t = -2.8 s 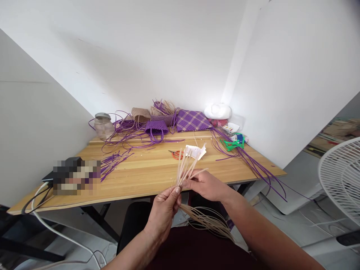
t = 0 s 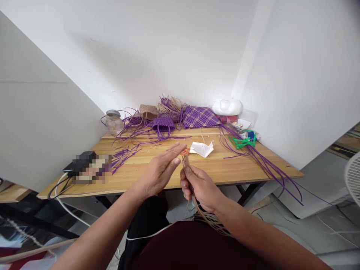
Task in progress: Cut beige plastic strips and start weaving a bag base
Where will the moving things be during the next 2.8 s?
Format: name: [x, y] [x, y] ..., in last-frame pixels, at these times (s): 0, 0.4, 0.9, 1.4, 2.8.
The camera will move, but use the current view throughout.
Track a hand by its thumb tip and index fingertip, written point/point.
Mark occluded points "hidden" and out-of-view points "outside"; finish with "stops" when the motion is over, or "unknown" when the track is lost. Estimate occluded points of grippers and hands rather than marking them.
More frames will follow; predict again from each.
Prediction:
bundle of beige plastic strips: [197, 206] [197, 207] [198, 211] [197, 212] [197, 214]
left hand: [179, 161]/[186, 147] [182, 167]/[189, 157] [184, 166]/[188, 161] [185, 170]/[189, 162] [186, 168]/[191, 164]
right hand: [184, 165]/[183, 178] [184, 168]/[183, 181] [182, 171]/[179, 182] [182, 173]/[179, 186] [184, 173]/[181, 188]

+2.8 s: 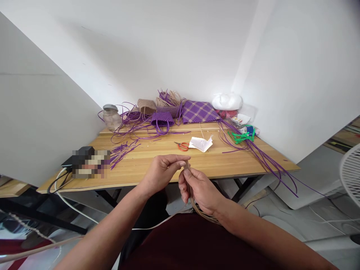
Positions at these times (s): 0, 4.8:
bundle of beige plastic strips: [196, 206] [164, 194]
left hand: [185, 162]/[190, 158] [127, 199]/[120, 210]
right hand: [183, 167]/[180, 182] [240, 183]/[245, 190]

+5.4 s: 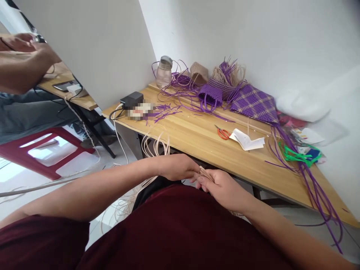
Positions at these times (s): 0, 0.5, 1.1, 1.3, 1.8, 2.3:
bundle of beige plastic strips: [204, 174] [209, 162] [214, 157] [215, 157] [209, 159] [204, 161]
left hand: [196, 175]/[193, 185] [159, 155]/[159, 148] [171, 165]/[170, 164] [174, 171]/[177, 158] unknown
right hand: [199, 175]/[198, 186] [218, 168]/[216, 182] [229, 165]/[224, 178] [227, 165]/[223, 178] [239, 159]/[234, 170] [214, 164]/[214, 177]

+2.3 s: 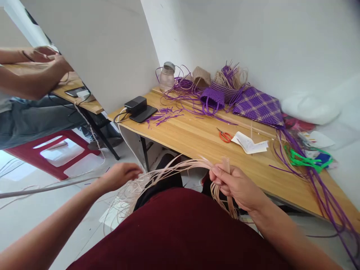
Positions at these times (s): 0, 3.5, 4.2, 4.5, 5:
bundle of beige plastic strips: [202, 164] [197, 179] [219, 151] [231, 155] [224, 181]
left hand: [141, 172]/[140, 174] [182, 161]/[174, 165] [182, 156]/[175, 163] [161, 160]/[154, 164] [147, 163]/[142, 167]

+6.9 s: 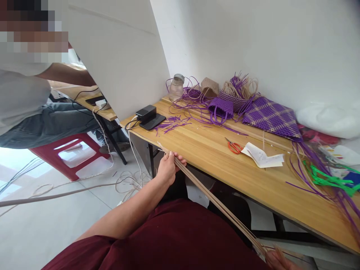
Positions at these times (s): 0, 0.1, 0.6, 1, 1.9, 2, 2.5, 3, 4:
bundle of beige plastic strips: [217, 202] [216, 202] [200, 193] [204, 184] [224, 196] [223, 195] [233, 185] [235, 184] [199, 191]
orange-handled scissors: [234, 147] [234, 147] [234, 147] [234, 147] [229, 146] [227, 146] [220, 151] [219, 149] [230, 139]
left hand: [174, 151]/[177, 155] [173, 151]/[176, 155] [165, 147]/[168, 152] [181, 137]/[183, 145] [199, 132]/[200, 140] [200, 132]/[200, 140] [201, 133]/[201, 142] [203, 136]/[202, 144] [169, 140]/[172, 146]

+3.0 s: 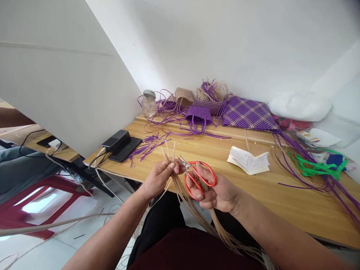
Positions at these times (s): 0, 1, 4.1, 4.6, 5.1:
bundle of beige plastic strips: [219, 229] [189, 228] [221, 210] [206, 188] [171, 178]
orange-handled scissors: [197, 176] [212, 149] [216, 147] stops
long single beige plastic strip: [162, 195] hidden [180, 216] [81, 168] [94, 177]
left hand: [176, 163]/[177, 174] [140, 174]/[145, 180] [195, 240]/[201, 205] [81, 153]/[88, 146] [90, 140]/[92, 140]
right hand: [196, 164]/[190, 186] [211, 145]/[213, 147] [217, 183]/[212, 193] [199, 172]/[192, 174] [151, 157]/[155, 162]

